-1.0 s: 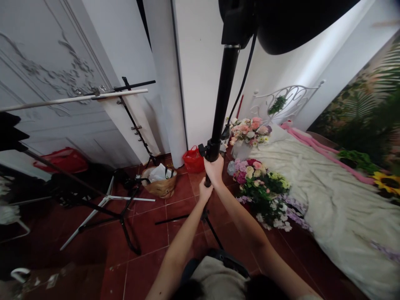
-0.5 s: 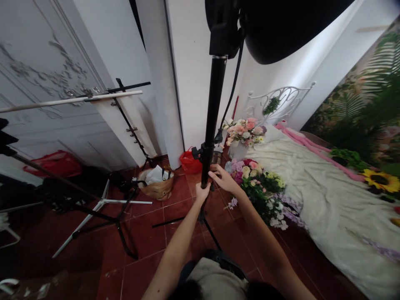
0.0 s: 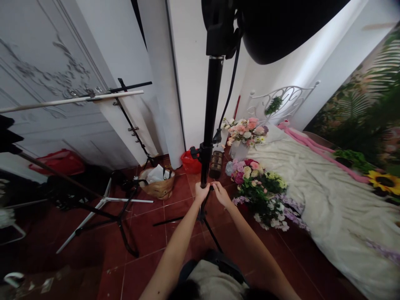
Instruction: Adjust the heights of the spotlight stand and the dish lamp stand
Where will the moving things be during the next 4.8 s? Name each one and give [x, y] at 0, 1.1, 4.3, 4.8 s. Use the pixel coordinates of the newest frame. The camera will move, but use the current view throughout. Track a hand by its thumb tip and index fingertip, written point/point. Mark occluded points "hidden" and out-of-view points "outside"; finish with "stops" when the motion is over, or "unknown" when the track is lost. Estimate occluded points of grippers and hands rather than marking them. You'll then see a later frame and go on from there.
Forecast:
black dish lamp on tripod stand: [207, 148] [206, 149] [205, 146] [240, 249]
right hand: [214, 185]/[211, 185] [213, 189]/[210, 187] outside outside

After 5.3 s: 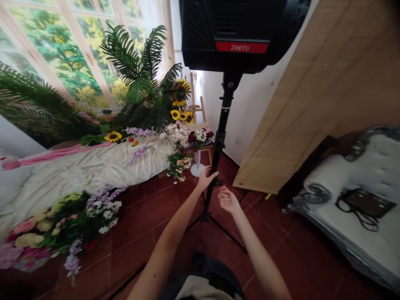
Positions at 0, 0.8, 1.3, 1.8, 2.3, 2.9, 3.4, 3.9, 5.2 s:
black ZHEYU spotlight on tripod stand: [220, 140] [219, 139] [219, 139] [219, 138] [221, 138] [221, 133] [217, 155] stops
right hand: [223, 190]/[224, 190] [223, 179]/[227, 180] [220, 183]/[220, 188] [222, 179]/[224, 182] [212, 144]/[220, 133] [212, 138]/[220, 127] [210, 166]/[214, 159] [210, 172]/[215, 163] [224, 178]/[222, 186]

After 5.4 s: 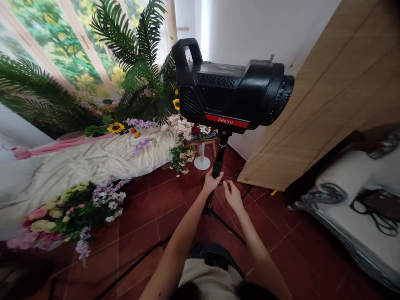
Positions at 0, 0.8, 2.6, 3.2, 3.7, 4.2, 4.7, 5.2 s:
right hand: [226, 183]/[223, 186] [227, 181]/[228, 190] [73, 299]/[94, 299] outside outside outside outside outside

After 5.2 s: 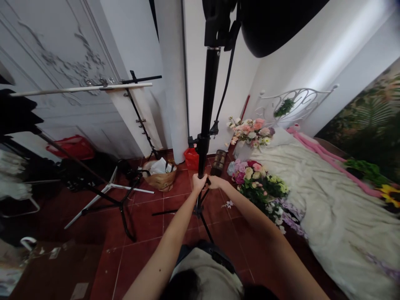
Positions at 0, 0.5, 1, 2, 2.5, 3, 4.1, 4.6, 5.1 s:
black dish lamp on tripod stand: [204, 142] [205, 143] [204, 143] [204, 146] [204, 157] [203, 158] stops
left hand: [206, 175]/[204, 179] [206, 175]/[205, 179] [207, 175]/[204, 180] [204, 180]/[203, 178] [203, 183]/[203, 179] unknown
right hand: [210, 187]/[207, 181] [214, 198]/[209, 189] [194, 154]/[204, 140] [194, 157]/[201, 148] [196, 175]/[199, 169] [197, 178]/[199, 173] [210, 180]/[208, 176] [210, 174]/[210, 174] unknown

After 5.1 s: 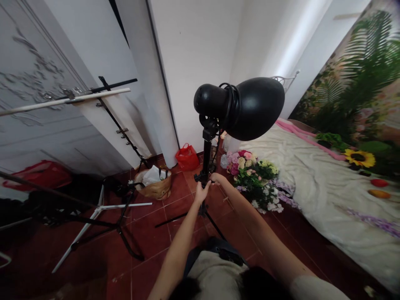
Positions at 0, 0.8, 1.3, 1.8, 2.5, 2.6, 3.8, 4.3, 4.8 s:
black dish lamp on tripod stand: [206, 163] [207, 162] [205, 164] [212, 174] hidden hidden hidden hidden hidden
left hand: [210, 182]/[208, 180] [209, 183]/[207, 181] [212, 182]/[209, 179] [249, 239]/[244, 236] unknown

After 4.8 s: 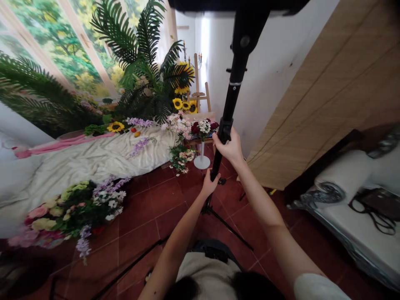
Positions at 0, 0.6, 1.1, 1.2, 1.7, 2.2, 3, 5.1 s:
right hand: [214, 135]/[219, 130] [213, 140]/[218, 135] [227, 183]/[225, 178] [227, 187]/[226, 180] [226, 179]/[224, 179] [225, 179]/[223, 185] [225, 181]/[224, 186] outside

